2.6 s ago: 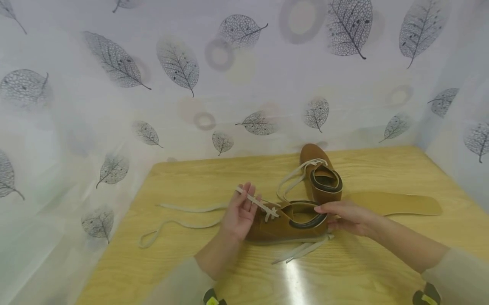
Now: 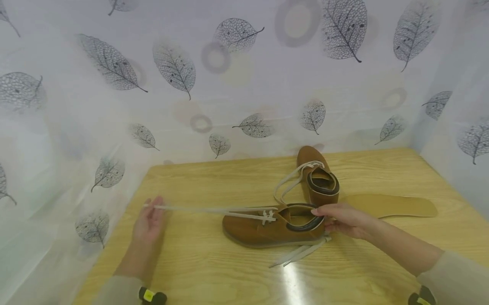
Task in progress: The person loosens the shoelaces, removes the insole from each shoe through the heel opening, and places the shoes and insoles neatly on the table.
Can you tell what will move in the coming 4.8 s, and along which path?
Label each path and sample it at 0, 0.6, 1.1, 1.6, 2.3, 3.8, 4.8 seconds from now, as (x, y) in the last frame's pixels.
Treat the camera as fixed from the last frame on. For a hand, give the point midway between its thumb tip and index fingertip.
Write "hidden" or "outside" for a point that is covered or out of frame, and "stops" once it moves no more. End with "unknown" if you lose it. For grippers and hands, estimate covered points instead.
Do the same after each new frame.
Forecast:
left hand: (148, 202) (128, 212) unknown

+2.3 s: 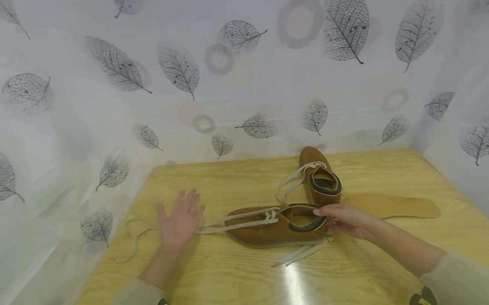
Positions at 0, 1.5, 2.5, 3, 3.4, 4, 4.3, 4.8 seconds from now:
left hand: (170, 196) (274, 215) stops
right hand: (314, 216) (315, 217) (306, 216) (301, 220) (302, 224) (291, 217) (291, 211) (293, 211)

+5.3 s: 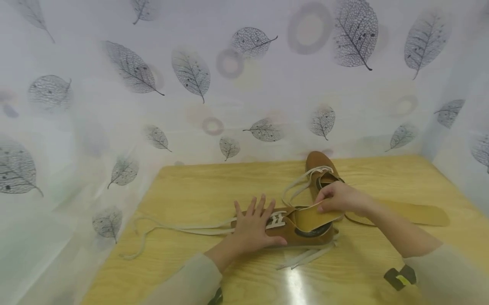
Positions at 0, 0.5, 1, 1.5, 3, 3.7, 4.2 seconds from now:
tan insole: (308, 219) (314, 217) (316, 217) (317, 215) (340, 212) (342, 211) (346, 212)
right hand: (316, 211) (333, 207) (329, 206) (317, 226) (342, 218) (326, 220) (335, 219)

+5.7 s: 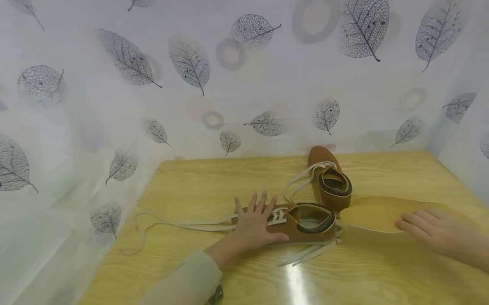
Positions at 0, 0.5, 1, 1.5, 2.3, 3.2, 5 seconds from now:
tan insole: (396, 216) (410, 232) (419, 239) (419, 241) stops
right hand: (409, 226) (424, 240) (428, 247) (423, 249) (415, 247) (420, 250) (319, 203)

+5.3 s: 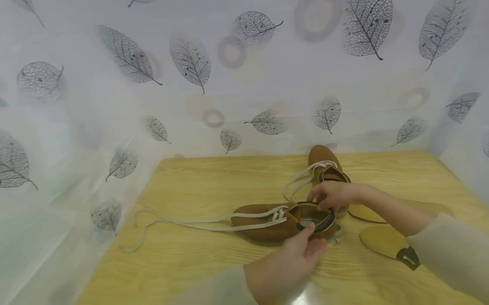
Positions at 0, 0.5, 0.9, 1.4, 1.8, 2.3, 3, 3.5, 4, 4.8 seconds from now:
brown leather shoe with white laces: (284, 224) (285, 223) (282, 217) (281, 211) (284, 204) (282, 196) (283, 186) (283, 180) stops
left hand: (317, 232) (313, 231) (306, 231) (288, 220) (277, 212) (273, 201) (273, 187) (273, 180) (274, 180) (281, 194)
right hand: (313, 207) (314, 209) (310, 212) (307, 215) (306, 214) (299, 204) (298, 192) (297, 185) (298, 184) (315, 183)

